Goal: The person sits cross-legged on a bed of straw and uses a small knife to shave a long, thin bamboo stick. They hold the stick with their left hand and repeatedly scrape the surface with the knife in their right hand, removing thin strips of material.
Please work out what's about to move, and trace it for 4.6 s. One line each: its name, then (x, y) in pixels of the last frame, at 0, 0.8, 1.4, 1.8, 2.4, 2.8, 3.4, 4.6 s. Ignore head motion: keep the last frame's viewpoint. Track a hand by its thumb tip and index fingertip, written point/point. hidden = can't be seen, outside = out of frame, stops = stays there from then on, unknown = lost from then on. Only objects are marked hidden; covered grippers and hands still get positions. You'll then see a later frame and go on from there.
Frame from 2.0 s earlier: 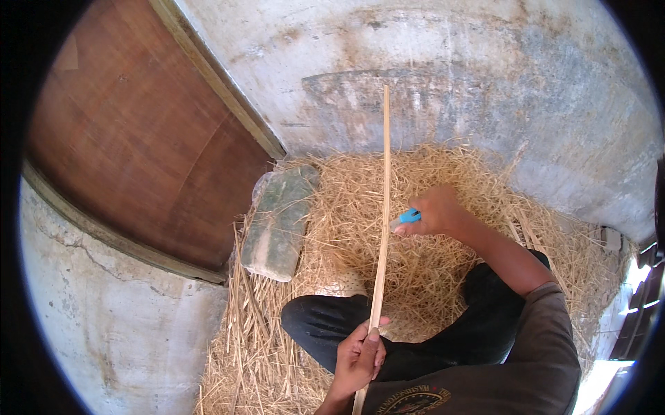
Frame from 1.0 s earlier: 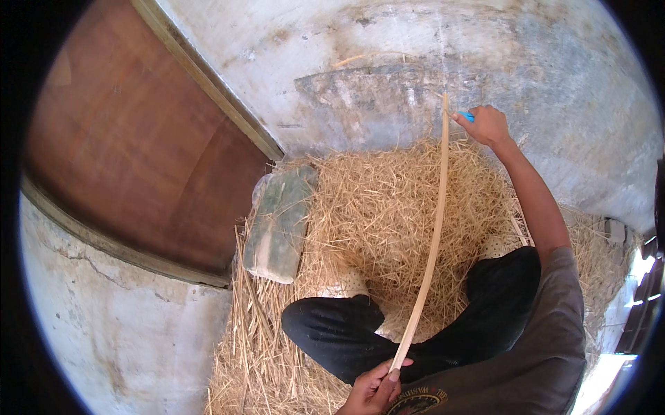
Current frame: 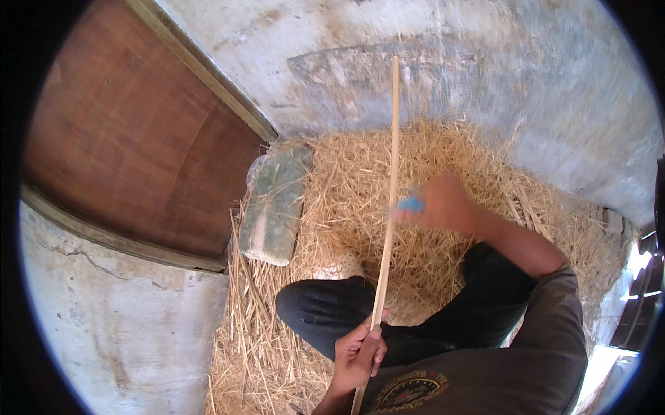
long thin bamboo stick: (386, 259) (383, 261) (388, 271) (400, 275) (443, 289) (399, 262) (391, 260) (404, 274)
blue utility knife: (410, 205) (406, 212) (416, 189) (434, 163) (433, 198) (431, 224) (420, 202) hidden
left hand: (376, 330)/(383, 308) (377, 328)/(375, 311) (383, 339)/(380, 316) (391, 342)/(387, 318) (401, 372)/(403, 370) (385, 340)/(391, 317) (388, 341)/(385, 321) (385, 355)/(387, 339)
right hand: (393, 236)/(425, 221) (388, 239)/(421, 226) (401, 205)/(428, 198) (416, 171)/(445, 177) (500, 98)/(507, 123) (421, 226)/(452, 217) (404, 225)/(438, 215) (478, 120)/(493, 147)

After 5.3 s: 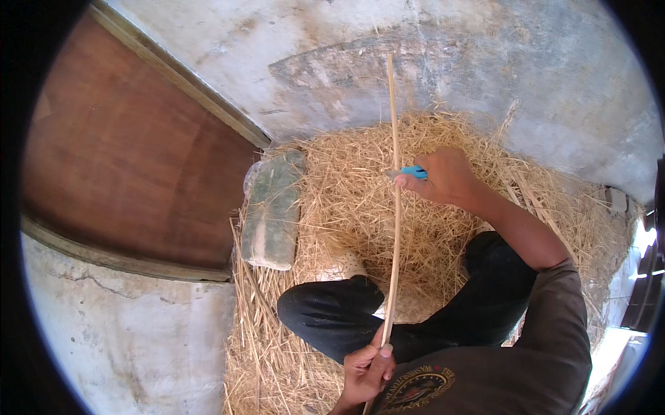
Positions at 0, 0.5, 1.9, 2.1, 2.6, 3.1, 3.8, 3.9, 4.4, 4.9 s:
long thin bamboo stick: (395, 270) (390, 268) (228, 162) (238, 164) (362, 226) (406, 256) (377, 248) (375, 247) (395, 261) (366, 257)
blue utility knife: (414, 172) (407, 228) hidden (424, 186) (449, 153) (459, 139) (401, 246) (398, 246) (413, 170) (448, 149)
left hand: (384, 347)/(384, 322) (386, 349)/(389, 332) (241, 163)/(239, 147) (268, 154)/(272, 143) (374, 213)/(375, 197) (383, 302)/(382, 288) (383, 302)/(378, 287) (382, 303)/(377, 290) (390, 314)/(392, 310) (371, 314)/(377, 314)
right hand: (392, 213)/(428, 201) (395, 233)/(428, 217) (417, 164)/(428, 172) (407, 194)/(405, 177) (431, 139)/(419, 157) (442, 127)/(439, 147) (391, 267)/(418, 240) (389, 267)/(416, 239) (399, 189)/(426, 178) (427, 149)/(452, 163)

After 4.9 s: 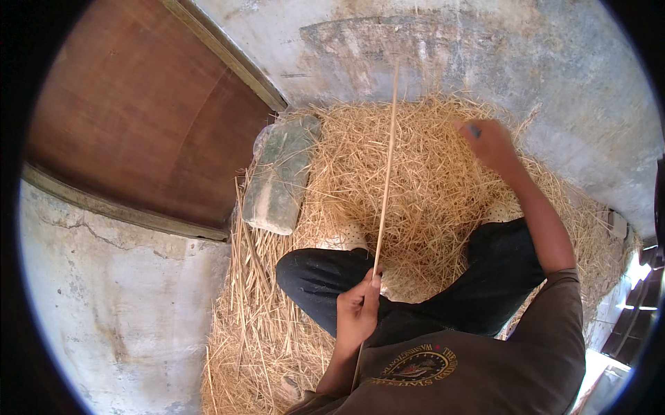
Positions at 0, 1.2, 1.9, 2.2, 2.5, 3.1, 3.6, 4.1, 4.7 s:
long thin bamboo stick: (381, 223) (404, 232) (400, 218) (399, 224) (398, 226) (393, 226) (416, 244) (396, 241) (387, 212)
blue utility knife: (475, 132) (436, 137) (470, 134) (438, 178) (447, 147) (429, 174) (452, 132) (485, 127) (407, 230)
left hand: (379, 284)/(384, 284) (394, 288)/(396, 277) (390, 286)/(395, 280) (391, 289)/(393, 277) (385, 294)/(389, 287) (384, 292)/(387, 293) (398, 318)/(398, 315) (383, 311)/(389, 303) (384, 273)/(387, 261)
right hand: (456, 127)/(476, 146) (414, 163)/(445, 153) (453, 131)/(480, 148) (429, 189)/(454, 179) (436, 160)/(455, 153) (422, 188)/(443, 175) (449, 131)/(465, 135) (467, 124)/(485, 140) (398, 247)/(429, 224)

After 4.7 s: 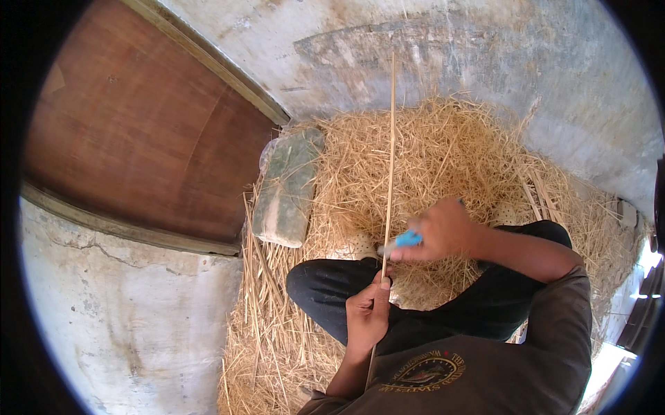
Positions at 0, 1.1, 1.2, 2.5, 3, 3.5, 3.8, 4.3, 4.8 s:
long thin bamboo stick: (388, 223) (390, 231) (388, 235) (409, 245) (404, 233) (400, 224) (400, 227) (433, 253) (403, 225)
blue utility knife: (408, 240) (430, 190) (418, 215) (439, 149) (466, 148) (418, 228) (421, 189) (511, 104) (426, 186)
left hand: (387, 283)/(390, 272) (385, 288)/(391, 277) (385, 285)/(391, 274) (402, 313)/(403, 301) (396, 289)/(405, 281) (397, 263)/(406, 252) (401, 266)/(409, 256) (410, 324)/(420, 313) (391, 263)/(405, 255)
right hand: (400, 258)/(431, 232) (415, 205)/(448, 195) (411, 224)/(444, 209) (427, 148)/(455, 144) (448, 150)/(477, 160) (407, 251)/(439, 223) (409, 211)/(440, 189) (488, 92)/(506, 115) (409, 205)/(435, 200)

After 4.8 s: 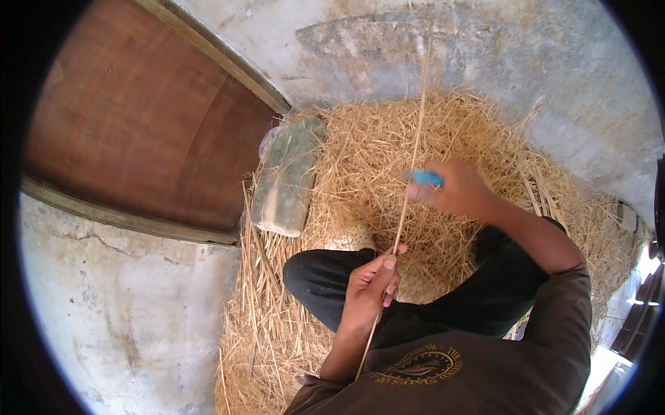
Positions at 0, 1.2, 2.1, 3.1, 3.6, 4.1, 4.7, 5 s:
long thin bamboo stick: (402, 218) (381, 218) (391, 220) (422, 242) (374, 228) (383, 212) (405, 232) (449, 251)
blue utility knife: (426, 178) (402, 231) (404, 233) (464, 101) (487, 147) (406, 212) (429, 153) (424, 176)
left hand: (389, 256)/(403, 248) (383, 270)/(384, 253) (388, 276)/(386, 260) (402, 322)/(405, 310) (367, 286)/(379, 272) (380, 272)/(381, 252) (399, 292)/(404, 271) (408, 331)/(419, 314)
right hand: (409, 197)/(435, 194) (391, 244)/(424, 222) (394, 255)/(426, 229) (452, 102)/(475, 111) (477, 155)/(499, 150) (388, 238)/(424, 219) (415, 159)/(442, 151) (494, 81)/(508, 105)

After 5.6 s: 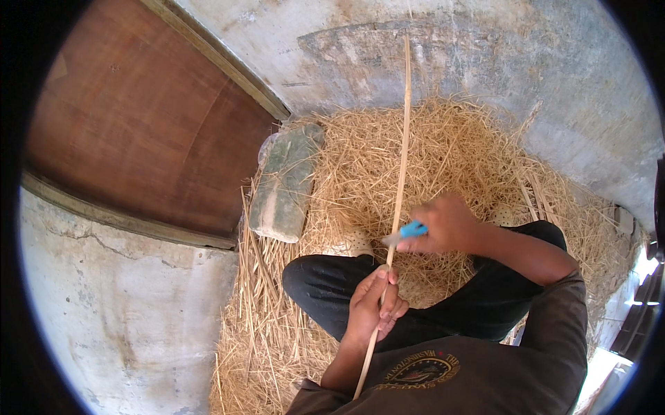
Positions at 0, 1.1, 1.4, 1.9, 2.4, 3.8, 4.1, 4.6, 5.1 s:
long thin bamboo stick: (397, 218) (414, 233) (410, 234) (399, 233) (397, 233) (409, 233) (410, 234) (417, 238) (414, 232)
blue utility knife: (412, 230) (438, 137) (440, 134) (431, 163) (423, 193) (426, 134) (424, 133) (438, 134) hidden
left hand: (378, 269)/(391, 280) (400, 288)/(410, 302) (392, 292)/(403, 306) (381, 291)/(393, 305) (379, 287)/(392, 301) (391, 296)/(401, 310) (393, 297)/(402, 311) (400, 299)/(409, 313) (398, 294)/(407, 309)
right hand: (402, 248)/(431, 225) (428, 148)/(453, 136) (427, 141)/(456, 141) (421, 173)/(448, 171) (415, 206)/(437, 187) (426, 138)/(446, 154) (428, 136)/(452, 156) (432, 142)/(452, 137) (432, 134)/(451, 154)

